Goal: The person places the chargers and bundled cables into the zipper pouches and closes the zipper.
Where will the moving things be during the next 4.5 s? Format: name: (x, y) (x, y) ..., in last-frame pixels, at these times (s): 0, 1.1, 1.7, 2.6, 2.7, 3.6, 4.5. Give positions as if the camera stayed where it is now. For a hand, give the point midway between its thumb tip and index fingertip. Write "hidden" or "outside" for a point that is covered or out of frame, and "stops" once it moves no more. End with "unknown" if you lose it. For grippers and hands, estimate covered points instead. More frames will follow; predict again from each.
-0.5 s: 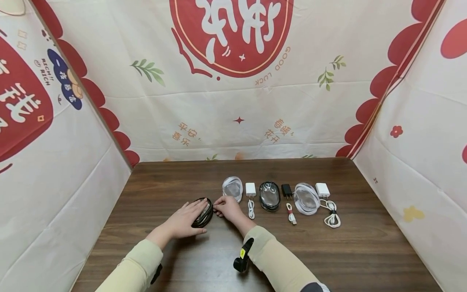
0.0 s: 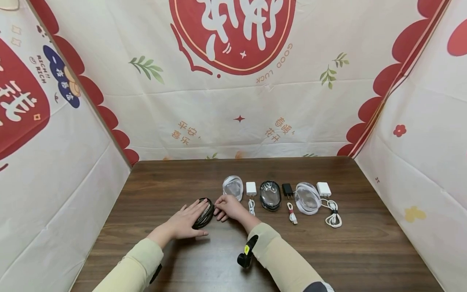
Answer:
right hand: (222, 206) (220, 214) (222, 208) (224, 210) (224, 210) (224, 220) (224, 208)

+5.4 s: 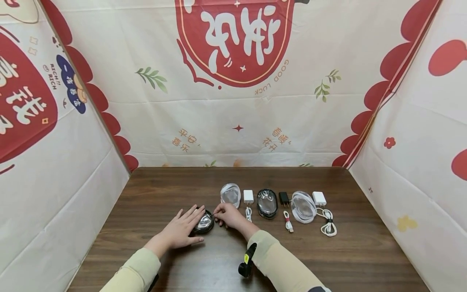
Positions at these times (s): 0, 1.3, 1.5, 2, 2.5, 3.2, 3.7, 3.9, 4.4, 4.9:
right hand: (221, 215) (222, 226) (222, 228) (222, 221) (218, 215) (219, 214) (219, 216) (220, 217) (219, 224) (219, 223)

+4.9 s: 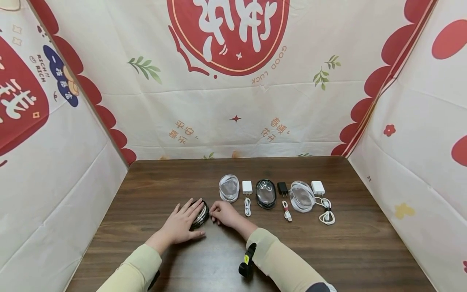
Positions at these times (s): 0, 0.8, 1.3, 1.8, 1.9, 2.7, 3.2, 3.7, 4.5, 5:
black-rimmed clear zipper pouch: (198, 215) (200, 212) (199, 212) (199, 211) (199, 212) (197, 212) (197, 207) (194, 196) stops
right hand: (218, 215) (219, 207) (220, 209) (219, 212) (220, 213) (217, 228) (213, 216) (209, 205) (221, 203) (240, 197)

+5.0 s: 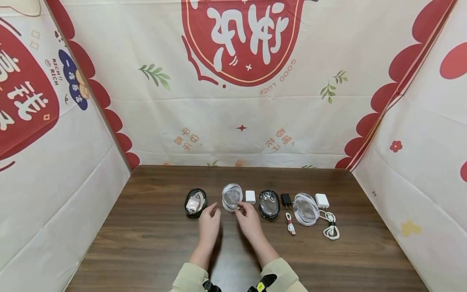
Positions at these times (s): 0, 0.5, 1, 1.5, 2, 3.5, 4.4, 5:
white-rimmed clear zipper pouch: (232, 197) (232, 196) (229, 199) (226, 201) (227, 206) (227, 209) (226, 209) (230, 212)
right hand: (244, 206) (244, 202) (240, 208) (239, 210) (235, 222) (254, 220) (260, 225) (260, 212)

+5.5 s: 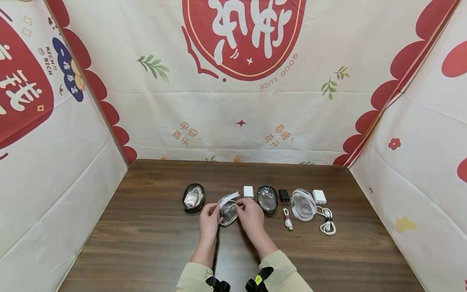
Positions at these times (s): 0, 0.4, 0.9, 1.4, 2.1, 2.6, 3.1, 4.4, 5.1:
white charger: (248, 191) (248, 191) (248, 191) (248, 191) (248, 192) (247, 193) (245, 195) (236, 209) (231, 209)
right hand: (243, 205) (239, 204) (239, 203) (241, 203) (254, 194) (255, 193) (253, 196) (242, 210) (239, 211)

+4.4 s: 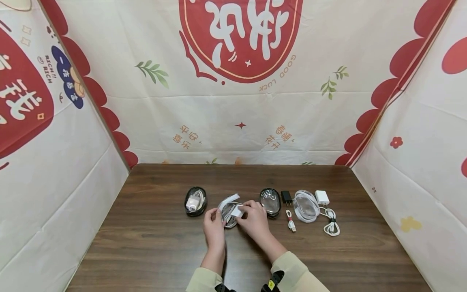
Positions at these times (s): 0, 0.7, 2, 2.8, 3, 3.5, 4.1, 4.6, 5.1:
white charger: (238, 212) (233, 212) (231, 211) stops
left hand: (226, 209) (227, 209) (235, 216) (230, 212) (230, 208) (229, 202) (228, 199) (235, 205) (239, 217)
right hand: (244, 213) (241, 214) (236, 209) (242, 208) (245, 210) (247, 213) (249, 214) (253, 207) (249, 206)

